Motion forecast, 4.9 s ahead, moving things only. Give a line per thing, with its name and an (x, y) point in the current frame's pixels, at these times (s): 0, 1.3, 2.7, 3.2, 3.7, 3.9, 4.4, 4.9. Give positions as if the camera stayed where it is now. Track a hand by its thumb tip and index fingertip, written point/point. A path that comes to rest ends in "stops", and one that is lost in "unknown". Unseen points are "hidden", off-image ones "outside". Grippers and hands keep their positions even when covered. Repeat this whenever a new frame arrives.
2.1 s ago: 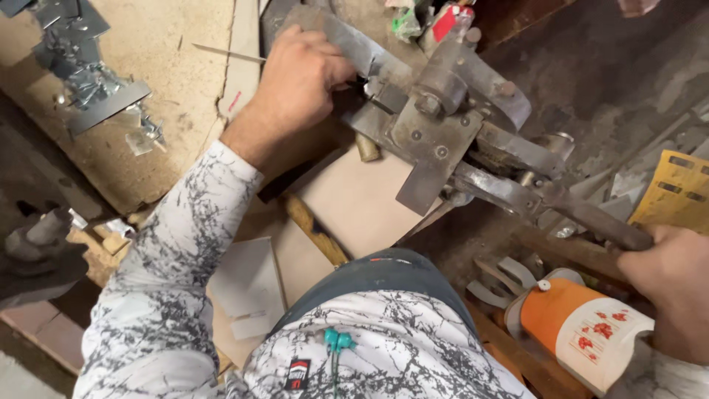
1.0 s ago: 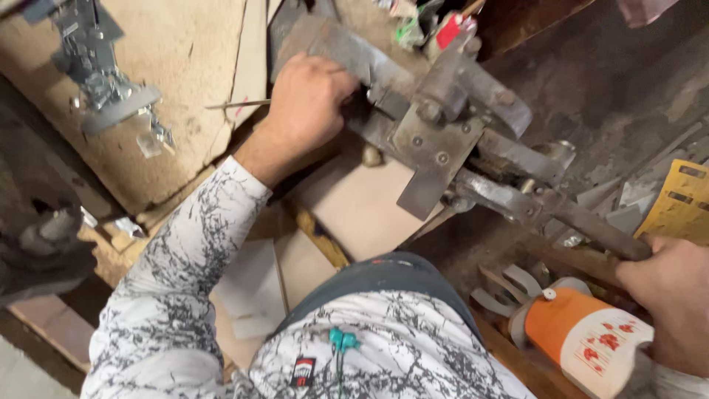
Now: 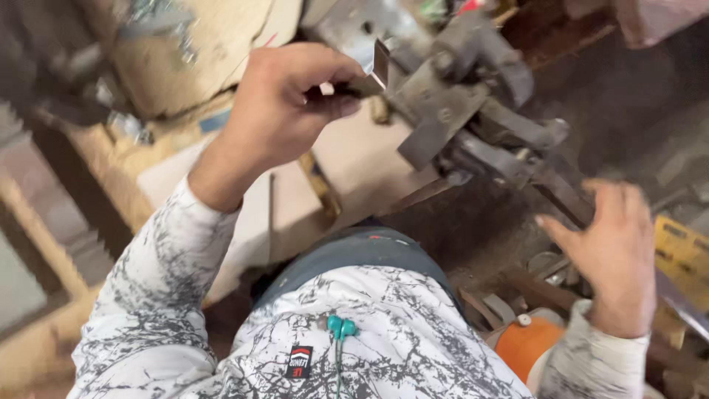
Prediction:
thin bent steel strip: (349, 89) (216, 231) (209, 288) (215, 244) (254, 130) (281, 65) (324, 39) (327, 44)
slotted wooden template block with gray face: (250, 227) (210, 205) (207, 203) (253, 175) (214, 204) stops
long steel lever handle of the bender: (587, 216) hidden hidden hidden (529, 201) (552, 202) (542, 214) (541, 218)
left hand: (345, 109)/(345, 86) (206, 248)/(214, 228) (207, 245)/(224, 222) (216, 214)/(215, 202) (253, 143)/(252, 128) (276, 75)/(281, 67) (319, 45)/(321, 43) (313, 56)/(324, 43)
right hand: (550, 221)/(591, 187) (252, 254)/(216, 185) (248, 248)/(217, 182) (281, 220)/(265, 147) (485, 166)/(519, 140) (516, 198)/(551, 200) (511, 219)/(548, 217) (522, 215)/(551, 221)

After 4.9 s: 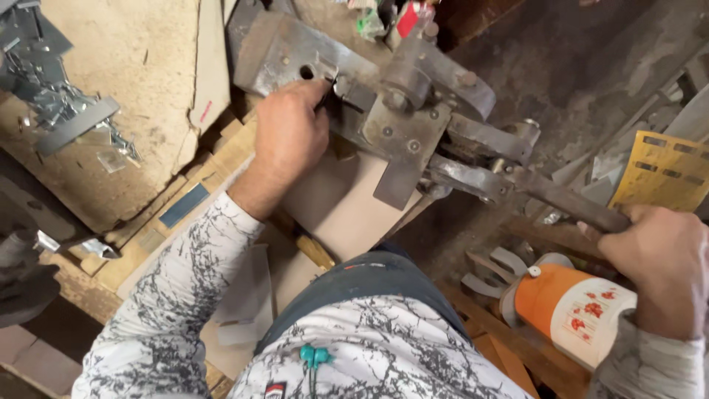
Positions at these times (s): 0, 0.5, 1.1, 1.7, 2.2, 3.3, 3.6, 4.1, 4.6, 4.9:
thin bent steel strip: (327, 91) (323, 94) (327, 80) (289, 110) (198, 305) (235, 297) (233, 301) (247, 345) (254, 336) (247, 304)
slotted wooden template block with gray face: (244, 294) (244, 294) (244, 294) (244, 294) (257, 267) (211, 299) (212, 299) (211, 300) (208, 302) (230, 284)
long steel lever handle of the bender: (604, 218) (605, 211) (602, 205) (588, 193) (663, 113) stops
left hand: (313, 108)/(322, 90) (308, 114)/(325, 85) (296, 89)/(326, 73) (282, 122)/(306, 91) (190, 302)/(186, 280) (231, 327)/(234, 293) (222, 332)/(237, 293) (224, 314)/(251, 303) (248, 302)/(261, 309) (251, 308)/(259, 313)
right hand: (576, 215)/(608, 212) (578, 215)/(614, 214) (579, 223)/(605, 218) (549, 218)/(593, 196) (302, 309)/(245, 239) (273, 323)/(210, 264) (277, 322)/(211, 258) (278, 319)/(215, 261) (272, 311)/(220, 276) (287, 292)/(238, 224)

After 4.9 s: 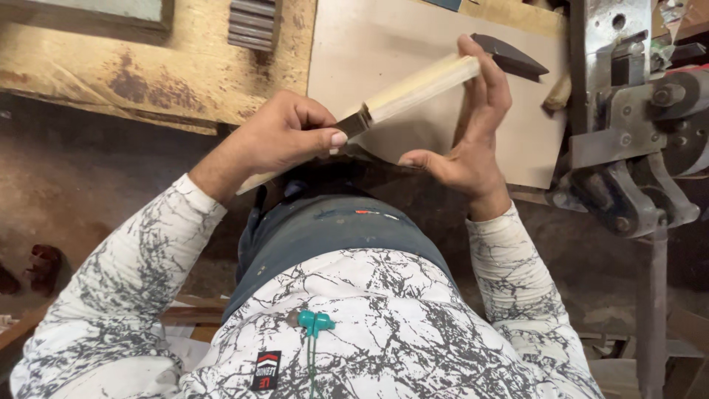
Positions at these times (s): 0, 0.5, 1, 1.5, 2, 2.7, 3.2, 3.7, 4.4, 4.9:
thin bent steel strip: (338, 131) (241, 139) (253, 136) (284, 138) (285, 139) (292, 133) (435, 74) (578, 15) (610, 16) (608, 15)
slotted wooden template block with gray face: (419, 102) (377, 96) (385, 89) (386, 93) (388, 96) (393, 90) (373, 112) stops
long steel lever handle of the bender: (651, 321) (651, 321) (651, 321) (651, 321) (651, 321) (627, 303) (609, 289) (599, 300) (588, 309) (588, 303)
left hand: (342, 139)/(333, 149) (322, 137)/(322, 138) (327, 134)/(327, 136) (323, 139)/(324, 136) (323, 145)/(334, 130) (320, 145)/(339, 128) (469, 52)/(495, 45) (558, 15)/(572, 14) (578, 20)/(597, 17) (581, 18)/(594, 16)
right hand: (402, 163)/(487, 64) (374, 145)/(393, 77) (362, 124)/(354, 61) (355, 125)/(355, 63) (362, 126)/(356, 67) (361, 115)/(363, 42) (591, 244)/(649, 238) (597, 286)/(621, 297) (587, 293)/(604, 298) (584, 295)/(597, 299)

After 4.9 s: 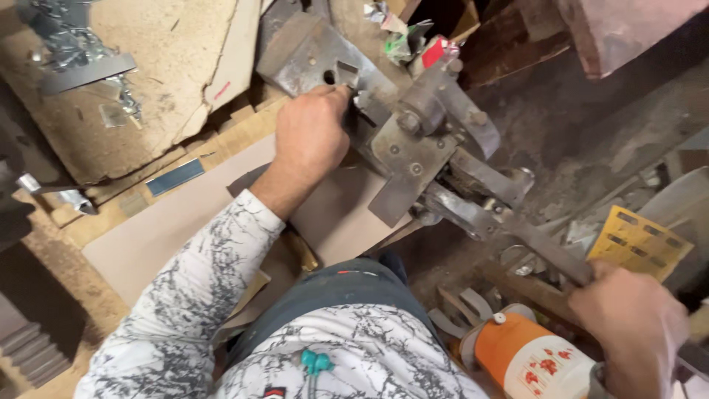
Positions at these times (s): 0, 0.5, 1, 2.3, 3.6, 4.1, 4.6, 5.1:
thin bent steel strip: (350, 94) (359, 88) (354, 83) outside (246, 305) (259, 292) (247, 256) (325, 179)
slotted wooden template block with gray face: (250, 288) (250, 288) (250, 288) (228, 288) (286, 306) (290, 309) (302, 277) (278, 297)
long steel lever handle of the bender: (587, 275) (590, 284) (588, 284) (602, 282) stops
left hand: (332, 113)/(342, 101) (337, 114)/(349, 100) (339, 116)/(348, 105) (128, 391)/(131, 368) (244, 318)/(251, 290) (257, 308)/(261, 281) (251, 273)/(238, 250) (328, 259)/(306, 237)
right hand: (565, 284)/(585, 273) (573, 291)/(577, 277) (567, 286)/(571, 274) (277, 304)/(211, 274) (320, 313)/(278, 268) (325, 313)/(287, 264) (323, 296)/(304, 235) (362, 242)/(358, 228)

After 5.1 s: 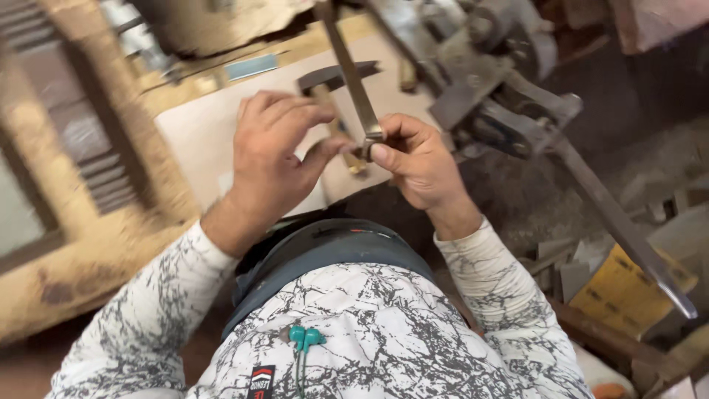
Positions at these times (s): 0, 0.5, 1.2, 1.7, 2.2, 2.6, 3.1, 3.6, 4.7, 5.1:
thin bent steel strip: (352, 80) outside (425, 5) (422, 34) (434, 23) (444, 29) (432, 27) (432, 14) (241, 102) (212, 245)
slotted wooden template block with gray face: (305, 199) (305, 199) (305, 199) (305, 199) (305, 199) (305, 199) (305, 199) (305, 199) (305, 199) (281, 181)
long steel lever handle of the bender: (620, 222) (620, 222) (608, 232) (607, 249) (600, 256) (615, 256) (600, 259) (601, 265) (554, 197) (554, 197)
left hand: (346, 146)/(331, 112) (382, 44)/(386, 34) (403, 31)/(406, 26) (406, 39)/(409, 34) (399, 42)/(406, 40) (398, 41)/(405, 37) (398, 46)/(405, 41) (405, 50)/(410, 46) (210, 172)/(191, 165) (191, 254)/(174, 249)
right hand: (378, 149)/(375, 138) (528, 175)/(565, 148) (590, 245)/(606, 238) (592, 262)/(609, 260) (598, 287)/(614, 279) (602, 272)/(618, 263) (590, 283)/(604, 273) (592, 283)/(604, 274) (392, 165)/(403, 153) (332, 169)/(280, 149)

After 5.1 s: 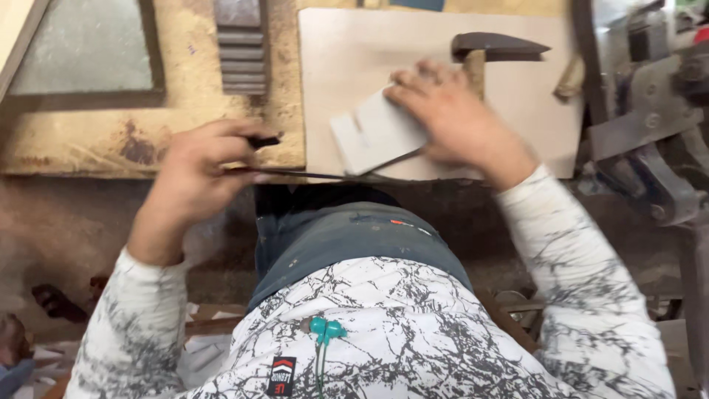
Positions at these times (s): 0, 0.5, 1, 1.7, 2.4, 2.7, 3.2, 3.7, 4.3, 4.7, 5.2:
thin bent steel strip: (290, 173) (364, 157) (360, 156) (354, 159) (356, 156) (359, 153) (337, 130) outside outside outside outside
slotted wooden template block with gray face: (382, 130) (390, 117) (384, 118) (400, 102) (413, 103) (419, 105) (418, 125) (371, 95) stops
long steel lever handle of the bender: (696, 277) (696, 277) (696, 277) (696, 277) (696, 277) (696, 277) (696, 277) outside (703, 271) (675, 287) (678, 294)
left hand: (266, 174)/(252, 164) (342, 142)/(348, 118) (344, 149)/(346, 115) (356, 127)/(357, 88) (364, 124)/(367, 82) (366, 123)/(371, 77) (372, 88)/(369, 72) outside outside outside outside
right hand: (430, 133)/(387, 89) (432, 121)/(371, 79) (425, 122)/(374, 78) (434, 119)/(404, 54) (440, 129)/(424, 60) (439, 132)/(431, 60) (426, 163)/(433, 86) (676, 209)/outside (661, 269)/(683, 273) (657, 301)/(671, 292) (659, 295)/(674, 287)

